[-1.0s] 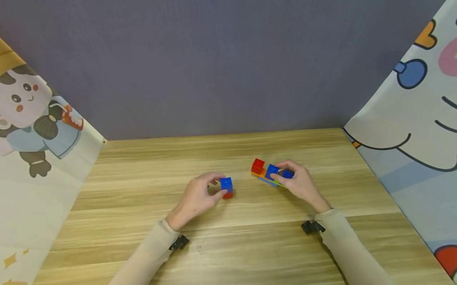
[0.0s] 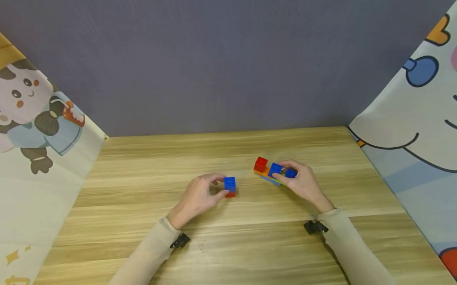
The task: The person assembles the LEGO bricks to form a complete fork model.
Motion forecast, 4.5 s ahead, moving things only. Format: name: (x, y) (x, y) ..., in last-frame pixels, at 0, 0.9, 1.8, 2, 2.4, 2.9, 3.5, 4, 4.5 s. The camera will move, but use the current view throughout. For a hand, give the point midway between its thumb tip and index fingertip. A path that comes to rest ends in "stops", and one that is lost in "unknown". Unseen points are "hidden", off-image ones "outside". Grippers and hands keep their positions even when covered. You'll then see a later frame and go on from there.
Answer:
multicolored three-pronged LEGO fork head: (275, 173) (269, 170) (260, 167) (257, 166) (248, 167) (238, 170) (232, 173) stops
right hand: (278, 170) (273, 167) (263, 164) (260, 164) (251, 164) (240, 167) (233, 171) stops

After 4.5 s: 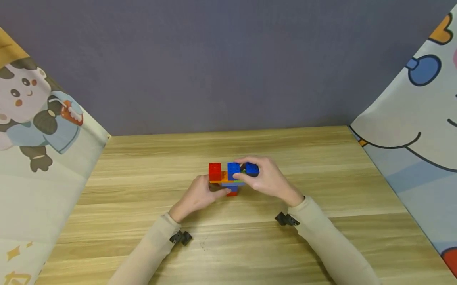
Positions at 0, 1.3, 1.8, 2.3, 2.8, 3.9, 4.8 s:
multicolored three-pronged LEGO fork head: (233, 173) (232, 168) (228, 168) (229, 170) (228, 170) (228, 169) (224, 163)
left hand: (232, 188) (227, 173) (229, 178) (230, 181) (230, 180) (229, 169) (223, 161)
right hand: (234, 171) (232, 167) (229, 167) (230, 170) (229, 169) (230, 170) (247, 177)

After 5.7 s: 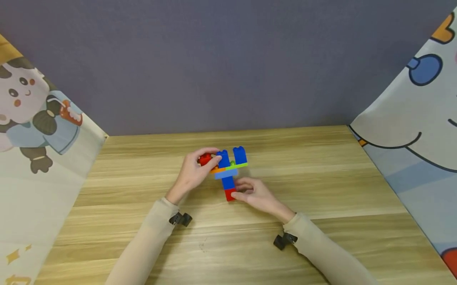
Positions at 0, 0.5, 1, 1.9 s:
blue and red LEGO handle stack: (229, 188) (236, 195) stops
multicolored three-pronged LEGO fork head: (224, 162) (233, 167) (234, 170) (234, 172)
left hand: (222, 156) (233, 159) (233, 161) (233, 165)
right hand: (235, 190) (241, 199) stops

